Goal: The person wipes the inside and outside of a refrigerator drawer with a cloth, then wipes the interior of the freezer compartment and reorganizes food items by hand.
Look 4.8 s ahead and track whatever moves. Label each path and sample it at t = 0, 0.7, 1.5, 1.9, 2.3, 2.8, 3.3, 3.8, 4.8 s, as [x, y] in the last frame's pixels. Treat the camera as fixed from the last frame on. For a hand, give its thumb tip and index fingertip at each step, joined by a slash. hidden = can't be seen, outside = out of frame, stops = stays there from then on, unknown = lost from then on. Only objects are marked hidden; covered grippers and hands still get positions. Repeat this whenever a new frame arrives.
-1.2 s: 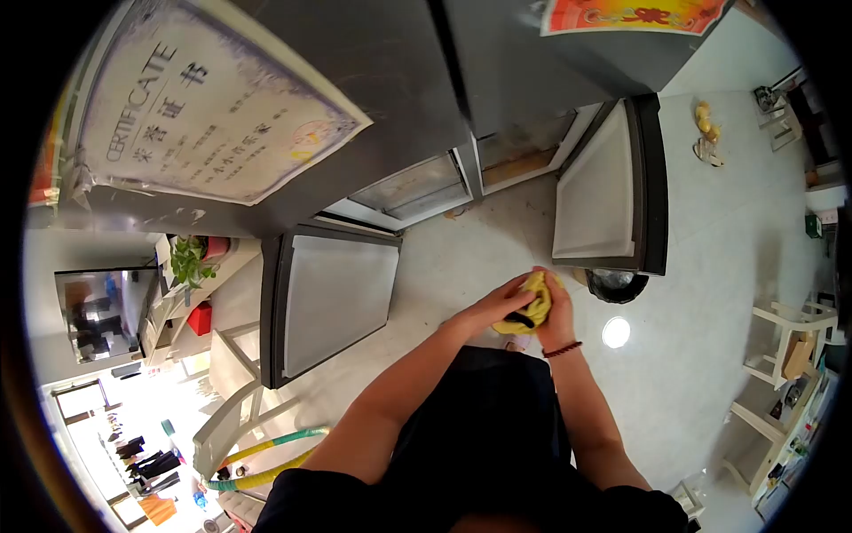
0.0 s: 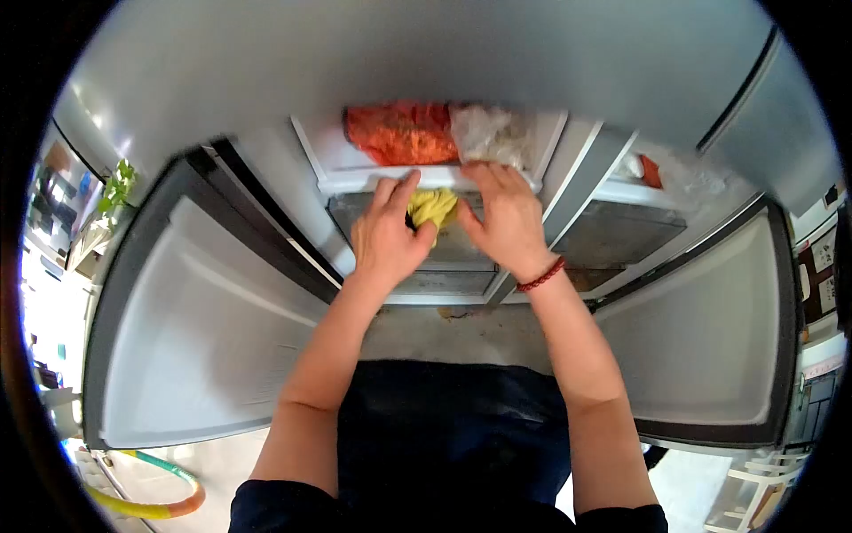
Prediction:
yellow cloth with black trim: [431, 209] [374, 232] [349, 243] [351, 243] [356, 239] [368, 232] [367, 231] [367, 236] [368, 240]
clear plastic freezer drawer: [415, 237] [433, 238] [433, 265] [433, 280] stops
clear bag of pale food: [490, 136] [490, 136] [490, 136] [490, 136] [490, 136] [473, 121] [514, 203] [472, 269] [472, 269]
red plastic bag of food: [399, 133] [399, 133] [399, 133] [399, 133] [399, 133] [399, 133] [399, 133] [394, 126] [434, 116]
grey right freezer door: [699, 333] [699, 333] [699, 333] [658, 315] [699, 388] stops
left hand: [422, 222]/[416, 173] [365, 217]/[388, 174] [354, 188]/[383, 174] [354, 193]/[384, 177] [357, 192]/[382, 175] [361, 191]/[381, 177] [360, 192]/[381, 177] [364, 197]/[382, 175] [362, 200]/[375, 177]
right hand: [470, 201]/[473, 173] [462, 226]/[457, 199] [457, 312]/[475, 288] [541, 277]/[560, 272] [539, 310]/[562, 291] [487, 140]/[514, 112] [523, 200]/[512, 183] [438, 146]/[471, 110] [522, 48]/[515, 44]

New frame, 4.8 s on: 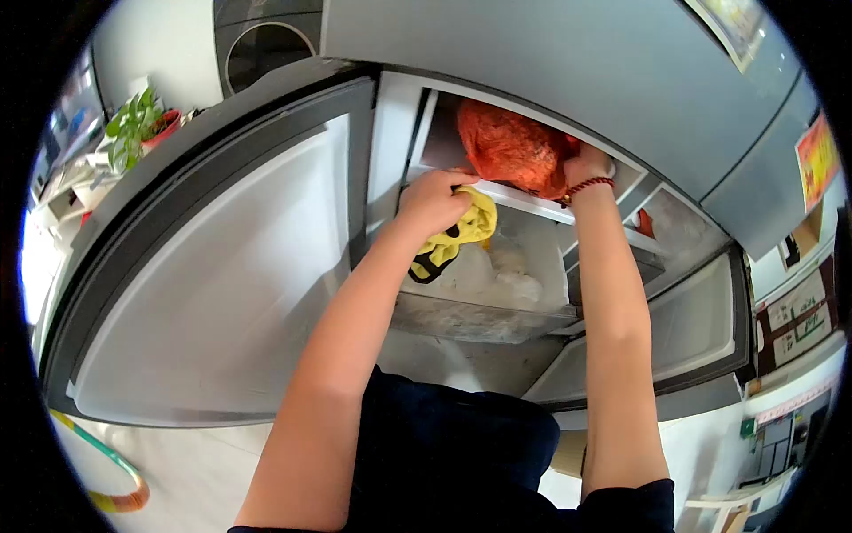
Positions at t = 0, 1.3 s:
red plastic bag of food: [516, 149] [498, 140]
right hand: [591, 120]/[586, 115] [520, 150]/[534, 127]

